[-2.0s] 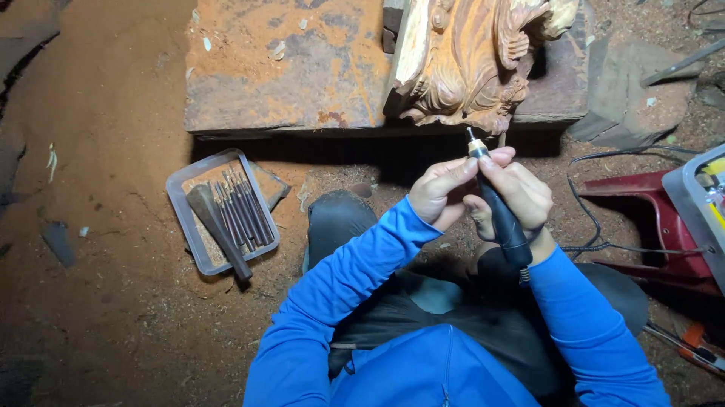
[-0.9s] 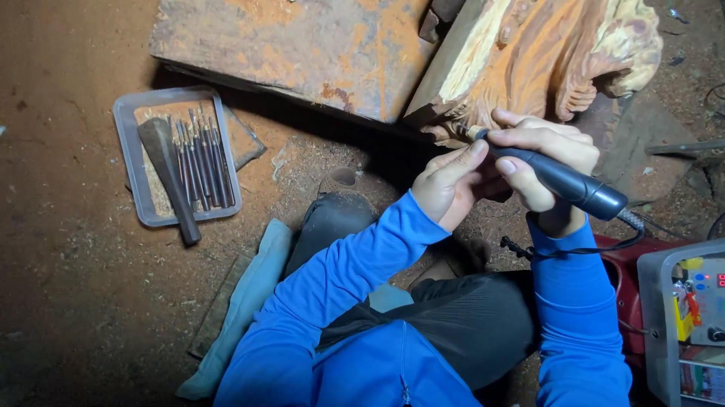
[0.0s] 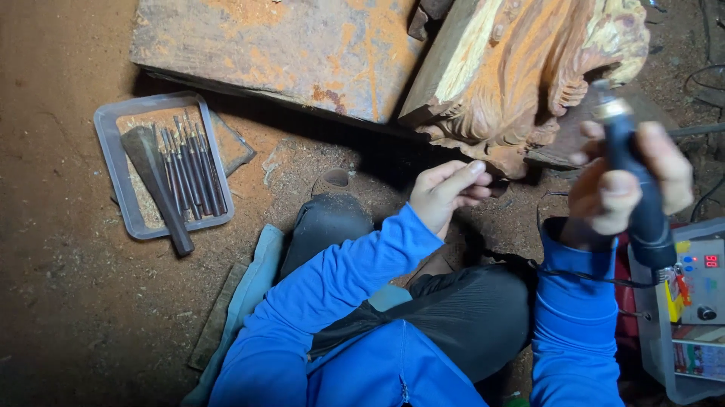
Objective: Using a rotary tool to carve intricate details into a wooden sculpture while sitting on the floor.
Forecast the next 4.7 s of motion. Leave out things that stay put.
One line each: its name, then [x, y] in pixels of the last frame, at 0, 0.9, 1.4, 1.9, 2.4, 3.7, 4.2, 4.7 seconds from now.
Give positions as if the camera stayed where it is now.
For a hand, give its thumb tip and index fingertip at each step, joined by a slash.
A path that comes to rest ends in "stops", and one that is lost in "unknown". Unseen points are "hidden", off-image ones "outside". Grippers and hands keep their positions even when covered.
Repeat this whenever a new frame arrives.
black rotary carving tool: [637, 187] [711, 263] [690, 272] [600, 219] [544, 196] [448, 171] [460, 167] [482, 185]
carved wooden sculpture: [523, 68] [509, 60] [513, 73] [489, 61] stops
left hand: [475, 167]/[484, 173] [507, 165]/[492, 160] [441, 171]/[440, 147] [422, 201]/[408, 186] [443, 201]/[458, 189] [421, 144]/[437, 141] [431, 146]/[448, 140] [447, 166]/[468, 157]
right hand: [616, 176]/[655, 138] outside/[724, 209] [708, 262]/[705, 216] [597, 208]/[608, 163] [522, 180]/[556, 136] [423, 197]/[433, 134] [441, 179]/[445, 125] [458, 201]/[453, 164]

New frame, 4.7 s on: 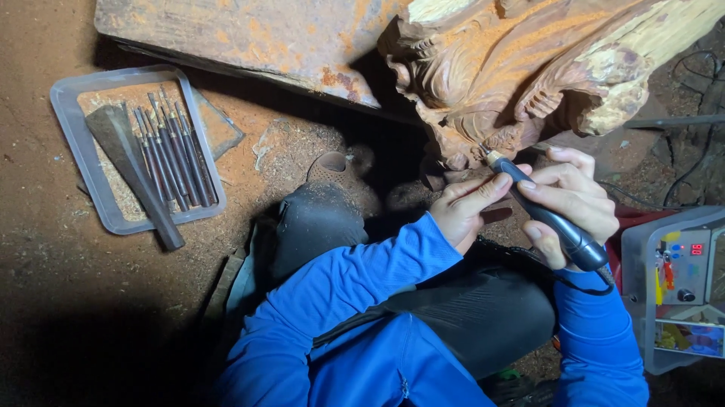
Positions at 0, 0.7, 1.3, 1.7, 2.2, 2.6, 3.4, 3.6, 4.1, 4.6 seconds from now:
black rotary carving tool: [547, 211] [530, 207] [522, 181] stops
left hand: [503, 182]/[523, 173] [488, 170]/[506, 163] [477, 157]/[507, 155] [475, 161]/[501, 155] [476, 164]/[501, 157] [480, 157]/[506, 151] [479, 167]/[503, 163] [481, 167]/[509, 156] [480, 165]/[504, 158] [482, 168]/[510, 160]
right hand: [526, 230]/[520, 188] [515, 235]/[512, 178] [504, 188]/[493, 165] [501, 182]/[489, 161] [502, 181]/[490, 159] [500, 179]/[490, 158] [498, 179]/[490, 161] [500, 181]/[492, 162] stops

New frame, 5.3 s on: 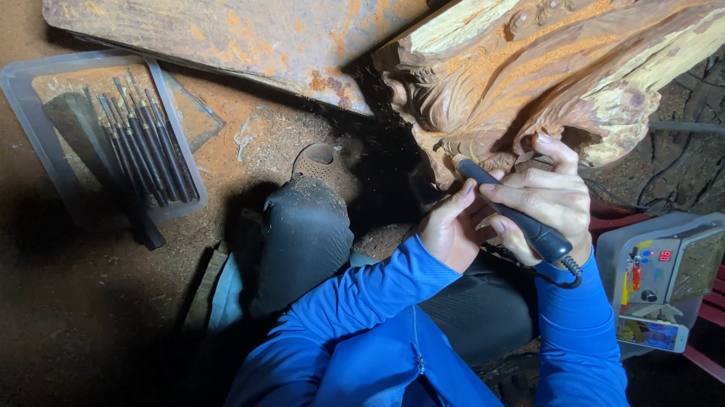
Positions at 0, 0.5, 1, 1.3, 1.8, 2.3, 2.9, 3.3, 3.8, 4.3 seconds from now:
right hand: [488, 219]/[482, 196] [490, 221]/[483, 196] [505, 228]/[498, 198] [494, 219]/[490, 193] [493, 218]/[489, 192] [495, 222]/[488, 194] [499, 222]/[489, 197] [500, 223]/[495, 193] stops

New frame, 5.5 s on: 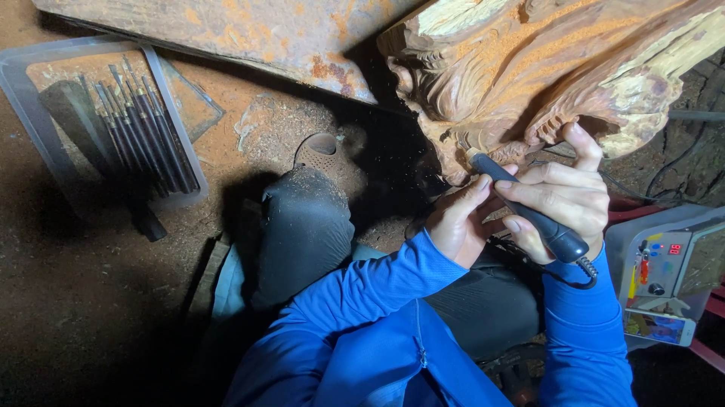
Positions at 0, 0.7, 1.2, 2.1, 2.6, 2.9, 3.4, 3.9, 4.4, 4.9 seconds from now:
black rotary carving tool: [529, 207] [534, 209] [552, 212] [536, 204] [543, 208] [545, 209] [547, 210] [540, 209] stops
left hand: [483, 182]/[508, 174] [489, 183]/[513, 169] [500, 189]/[525, 182] [488, 182]/[511, 171] [494, 185]/[519, 178] [495, 187]/[518, 179] [497, 187]/[520, 181] [490, 187]/[514, 181] stops
right hand: [502, 218]/[496, 188] [507, 220]/[502, 190] [532, 229]/[520, 192] [508, 215]/[502, 188] [516, 220]/[507, 195] [516, 220]/[513, 199] [520, 223]/[513, 200] [511, 223]/[506, 196] [507, 218]/[501, 190] [508, 217]/[503, 196]

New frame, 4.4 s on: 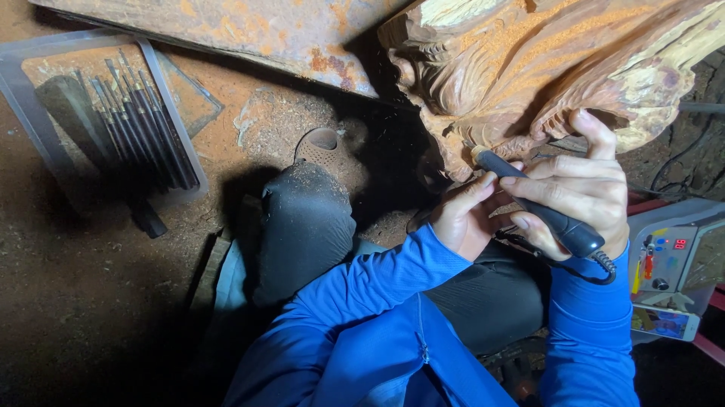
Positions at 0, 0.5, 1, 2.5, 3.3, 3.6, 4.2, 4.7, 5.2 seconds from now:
black rotary carving tool: [538, 202] [540, 203] [540, 202] outside outside outside outside [575, 307] [527, 235]
carved wooden sculpture: [552, 51] [552, 51] [552, 51] [582, 77] [574, 58] [576, 53] [571, 41] stops
left hand: [489, 181]/[517, 168] [489, 180]/[517, 171] [489, 179]/[513, 171] [483, 186]/[422, 131] [442, 189]/[402, 114] [431, 197]/[411, 137] [488, 315]/[497, 298] [525, 267]/[557, 240] [485, 203]/[515, 181]
right hand: [509, 216]/[503, 187] [510, 215]/[505, 193] [509, 215]/[505, 187] outside outside outside [720, 401]/outside [551, 349]/[555, 295] [494, 261]/[500, 227]

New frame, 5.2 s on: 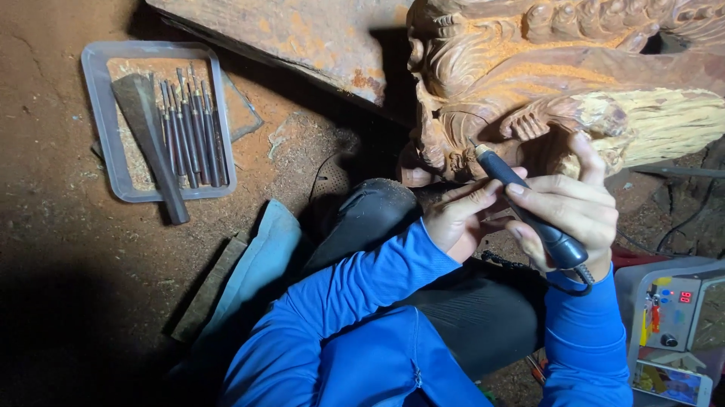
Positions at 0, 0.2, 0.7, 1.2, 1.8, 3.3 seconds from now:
black rotary carving tool: [530, 208] [528, 192] [528, 181] [530, 184] [528, 185] [541, 200]
left hand: [494, 189]/[519, 174] [491, 178]/[512, 163] [489, 173]/[503, 163] [491, 175]/[509, 164] [489, 176]/[507, 166] [499, 189]/[515, 188]
right hand: [504, 219]/[509, 192] [504, 200]/[504, 176] [499, 186]/[497, 166] [500, 191]/[500, 170] [497, 190]/[493, 169] [490, 192]/[500, 175]

